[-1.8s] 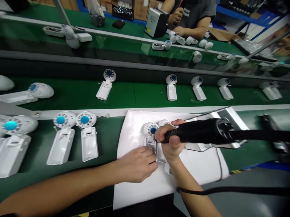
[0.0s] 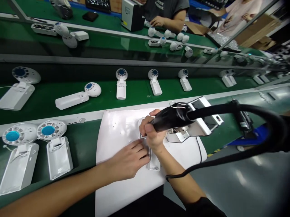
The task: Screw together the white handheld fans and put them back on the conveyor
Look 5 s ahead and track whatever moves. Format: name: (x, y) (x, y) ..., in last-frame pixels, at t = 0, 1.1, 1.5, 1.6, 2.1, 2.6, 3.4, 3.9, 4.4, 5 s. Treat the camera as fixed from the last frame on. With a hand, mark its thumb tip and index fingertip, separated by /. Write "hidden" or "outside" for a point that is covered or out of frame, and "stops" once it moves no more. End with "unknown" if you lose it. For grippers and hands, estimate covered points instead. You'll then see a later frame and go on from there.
black corded electric screwdriver: (169, 119) (184, 118) (181, 122) (235, 143) outside (238, 141) (156, 124) (246, 145) (235, 144) (205, 139)
white handheld fan: (144, 136) (141, 134) (142, 135) (140, 125) (30, 98) stops
white handheld fan: (155, 82) (155, 82) (155, 82) (155, 82) (120, 84) (115, 112) (133, 140) stops
left hand: (142, 160)/(146, 160) (143, 159)/(143, 160) (146, 159)/(142, 154) (141, 147)/(140, 144) (123, 100)/(123, 95) (126, 135)/(127, 134) (146, 170)/(141, 166) stops
right hand: (143, 125)/(148, 118) (160, 120)/(163, 115) (163, 126)/(165, 117) (196, 138)/(196, 119) outside/(245, 119) (247, 159)/(204, 121) (144, 141)/(138, 124) (208, 146)/(199, 120) (241, 155)/(217, 122) (200, 155)/(175, 127)

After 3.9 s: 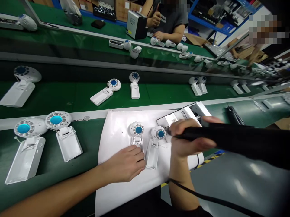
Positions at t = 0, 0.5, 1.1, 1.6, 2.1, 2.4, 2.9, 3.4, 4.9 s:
black corded electric screwdriver: (233, 139) (226, 139) (200, 134) (165, 127) (243, 152) (289, 158) (239, 147) (207, 135) (256, 154)
white handheld fan: (155, 147) (155, 147) (155, 147) (155, 147) (155, 147) (155, 147) (155, 142) (154, 141) outside
white handheld fan: (137, 139) (136, 139) (136, 139) (138, 140) (87, 123) (12, 99) stops
white handheld fan: (195, 86) (195, 86) (195, 86) (195, 86) (195, 86) (195, 86) (195, 86) (195, 86) (142, 84)
right hand: (203, 140)/(196, 120) (229, 148)/(211, 122) (196, 147)/(175, 124) (154, 135)/(152, 124) (228, 161)/(215, 122) (264, 159)/(238, 130) (232, 151)/(209, 126) (200, 140)/(187, 128) (252, 162)/(224, 132)

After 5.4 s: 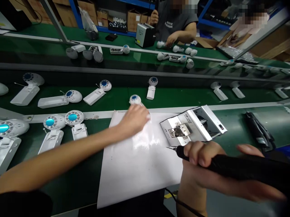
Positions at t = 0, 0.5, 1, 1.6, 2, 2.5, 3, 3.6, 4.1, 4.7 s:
black corded electric screwdriver: (240, 171) (188, 125) (164, 125) (210, 134) (184, 124) (217, 138) (238, 132) (195, 131) (167, 124) (233, 137)
white handheld fan: (137, 107) (149, 139) (148, 141) (148, 139) (148, 139) (144, 114) (83, 99) stops
white handheld fan: (152, 88) (152, 88) (152, 88) (152, 88) (152, 88) (152, 88) (103, 87) (140, 137) (140, 138) (142, 136)
left hand: (147, 119)/(146, 119) (152, 168)/(149, 165) (149, 168)/(147, 167) (150, 167)/(148, 166) (150, 167)/(148, 165) (137, 128)/(138, 127) (101, 94)/(96, 97) (145, 169)/(144, 167) (146, 171)/(144, 169) (144, 170)/(141, 171)
right hand: (282, 196)/(236, 146) (171, 132)/(166, 120) (151, 132)/(152, 122) (205, 134)/(189, 122) (169, 127)/(169, 123) (225, 142)/(217, 122) (216, 130)/(208, 120) (183, 139)/(172, 123) (147, 133)/(148, 123) (225, 135)/(220, 123)

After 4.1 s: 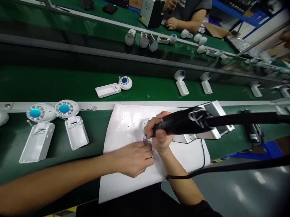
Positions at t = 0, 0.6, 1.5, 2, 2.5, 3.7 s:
black corded electric screwdriver: (181, 122) (268, 144) (204, 126) hidden hidden (198, 127)
right hand: (158, 132)/(155, 119) (260, 141)/(248, 125) (186, 129)/(178, 122) unknown

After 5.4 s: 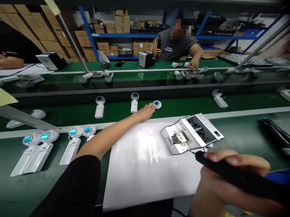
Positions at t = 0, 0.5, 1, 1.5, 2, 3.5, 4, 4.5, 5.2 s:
black corded electric screwdriver: (242, 179) (225, 136) (178, 134) (158, 128) (194, 135) (167, 131) (237, 155) (208, 135) (197, 146)
white handheld fan: (152, 108) (142, 108) stops
white handheld fan: (135, 102) (127, 103) (146, 146) (146, 147) (145, 144) (144, 145) (137, 107) (124, 108) (124, 108)
white handheld fan: (90, 134) (90, 134) (90, 134) (90, 134) (90, 134) (90, 134) hidden hidden (101, 133)
left hand: (151, 112)/(153, 111) (130, 112)/(129, 112) (152, 174)/(149, 173) (151, 174)/(149, 172) (151, 173)/(147, 172) (152, 175)/(148, 171) (132, 113)/(128, 113) unknown
right hand: outside/(230, 166) (197, 129)/(202, 125) (172, 138)/(168, 129) (142, 133)/(148, 128) (177, 135)/(182, 124) (148, 132)/(155, 129) (208, 151)/(225, 133) (189, 135)/(194, 126) (199, 157)/(185, 135)

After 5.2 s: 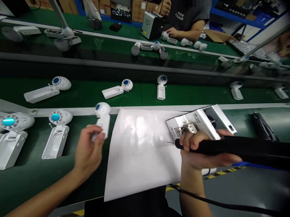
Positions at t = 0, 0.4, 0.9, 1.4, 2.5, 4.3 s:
black corded electric screwdriver: (238, 149) (236, 151) (185, 123) (207, 134) (220, 133) hidden
white handheld fan: (101, 122) (146, 136) (148, 137) (149, 137) (148, 137) (120, 89)
left hand: (104, 134)/(104, 132) (144, 157)/(153, 159) (149, 161)/(156, 162) (145, 161)/(157, 162) (146, 160)/(155, 163) (4, 166)/(21, 156)
right hand: (243, 164)/(215, 133) (240, 164)/(212, 134) (169, 132)/(165, 118) (176, 138)/(179, 116) (210, 139)/(197, 120) unknown

